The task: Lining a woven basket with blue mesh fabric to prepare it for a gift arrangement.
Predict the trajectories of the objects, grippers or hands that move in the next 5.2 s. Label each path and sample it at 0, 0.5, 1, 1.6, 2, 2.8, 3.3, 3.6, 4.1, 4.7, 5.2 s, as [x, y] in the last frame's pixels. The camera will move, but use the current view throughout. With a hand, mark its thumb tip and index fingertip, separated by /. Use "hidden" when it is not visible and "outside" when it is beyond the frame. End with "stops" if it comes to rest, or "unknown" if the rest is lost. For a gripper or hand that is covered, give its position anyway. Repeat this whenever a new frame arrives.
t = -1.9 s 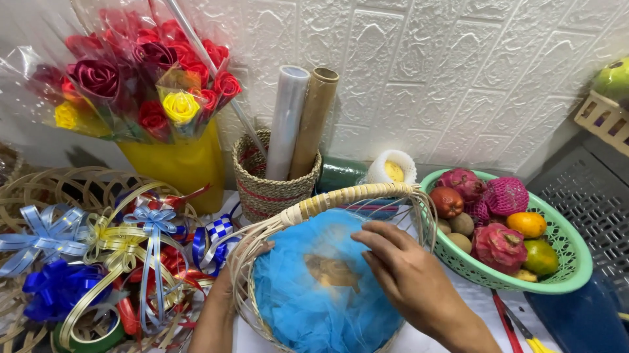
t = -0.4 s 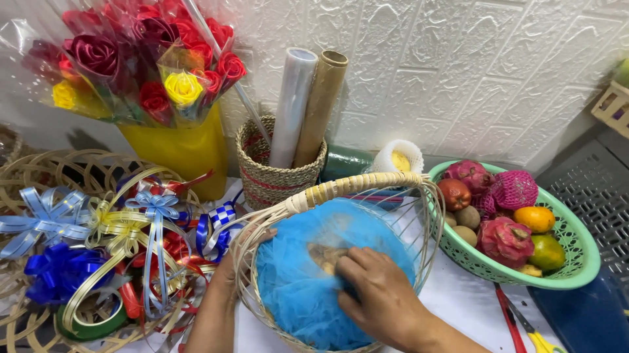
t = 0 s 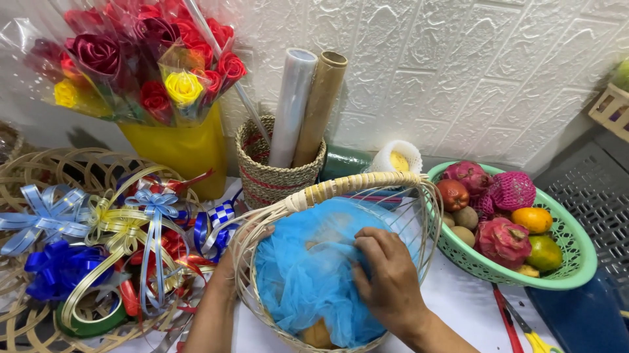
left hand: [274, 225]/[275, 202] [262, 240]/[255, 213] unknown
right hand: [358, 262]/[358, 249] [341, 259]/[337, 240] [349, 244]/[342, 241] [323, 240]/[323, 232] [326, 257]/[318, 239] [338, 262]/[330, 239] [315, 333]/[320, 347] [318, 327]/[322, 344] [366, 345]/[367, 336] [392, 305]/[402, 294] [380, 277]/[384, 263]

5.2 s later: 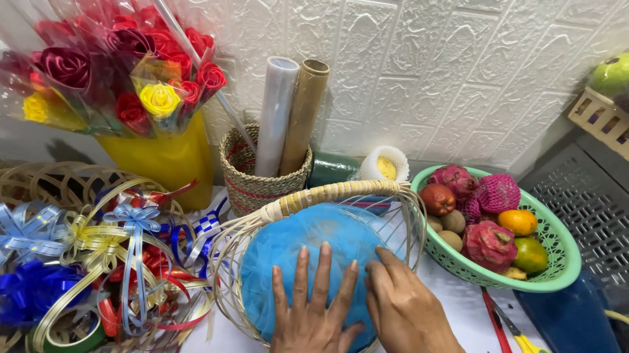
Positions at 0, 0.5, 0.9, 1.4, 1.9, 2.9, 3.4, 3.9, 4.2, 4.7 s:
left hand: [368, 327]/[356, 264] [359, 323]/[342, 265] [364, 319]/[342, 263] [362, 322]/[340, 268] [368, 321]/[340, 265] [364, 319]/[342, 274] [334, 284]/[338, 279] [336, 285]/[341, 277] [354, 307]/[344, 272] [361, 324]/[349, 275]
right hand: [370, 284]/[373, 269] [335, 237]/[351, 230] [330, 212]/[349, 229] [332, 215]/[345, 220] [308, 210]/[320, 224] [288, 230]/[300, 235] [278, 226]/[293, 238] [267, 234]/[272, 235] [264, 241]/[277, 250] [269, 252]/[273, 251]

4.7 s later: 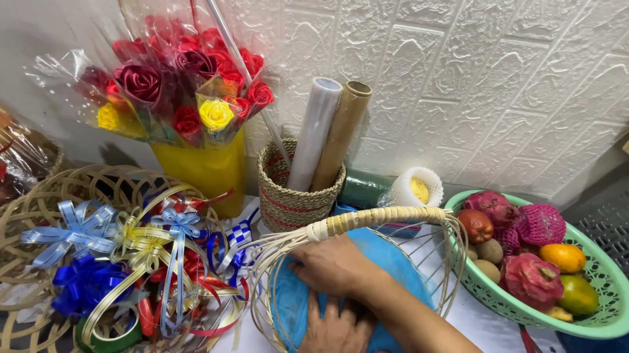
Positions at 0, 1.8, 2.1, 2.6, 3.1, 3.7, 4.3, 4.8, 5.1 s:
right hand: [300, 266]/[303, 265] [295, 302]/[292, 278] [343, 245]/[360, 238] [344, 234]/[362, 242] [369, 271]/[367, 249] [422, 346]/[436, 348] [430, 314]/[441, 323] [416, 345]/[424, 347] [431, 352]/[441, 348]

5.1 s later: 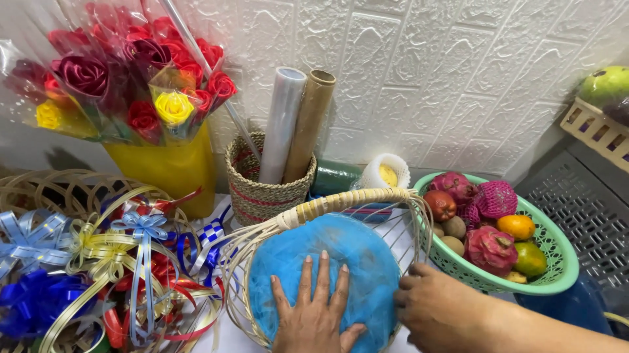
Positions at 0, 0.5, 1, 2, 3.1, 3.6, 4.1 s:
right hand: [406, 327]/[414, 322] [396, 336]/[401, 327] [380, 287]/[386, 288] [261, 257]/[269, 258] [279, 236]/[285, 236] [279, 236]/[274, 230] [302, 228]/[330, 244]

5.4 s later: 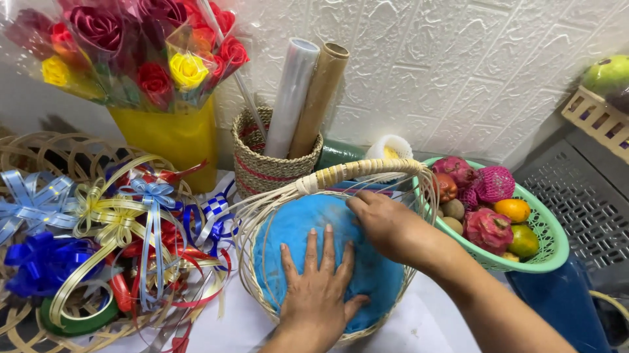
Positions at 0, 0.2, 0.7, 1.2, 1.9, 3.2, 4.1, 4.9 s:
left hand: [369, 299]/[351, 243] [370, 300]/[352, 243] [370, 302]/[353, 244] [371, 302]/[355, 244] [371, 302]/[355, 241] [370, 306]/[350, 243] [374, 292]/[360, 236] [295, 225]/[269, 155]
right hand: [355, 222]/[352, 211] [376, 238]/[384, 244] [391, 241]/[399, 246] [400, 267]/[409, 268] [392, 330]/[398, 315] [391, 276]/[381, 269] [372, 335]/[350, 321] [326, 322]/[309, 321]

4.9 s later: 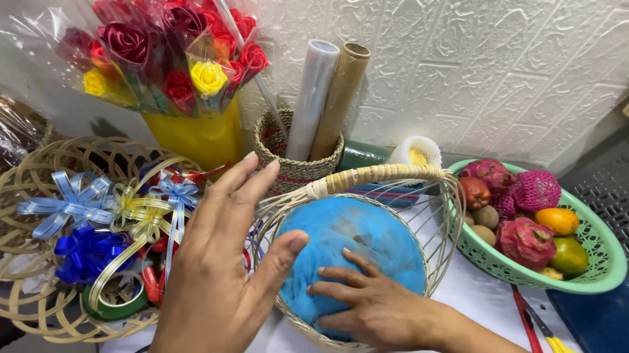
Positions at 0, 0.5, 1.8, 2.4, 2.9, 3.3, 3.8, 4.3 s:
left hand: [297, 237]/[273, 166] [286, 221]/[275, 177] [288, 226]/[288, 186] [287, 225]/[290, 188] [287, 226]/[292, 186] [286, 225]/[274, 162] [359, 324]/[349, 295] [354, 301]/[349, 288]
right hand: [337, 330]/[321, 327] [322, 303]/[299, 297] [302, 297]/[277, 267] [309, 304]/[288, 301] [294, 288]/[281, 267] [334, 257]/[304, 236] [368, 283]/[369, 242] [384, 260]/[369, 243]

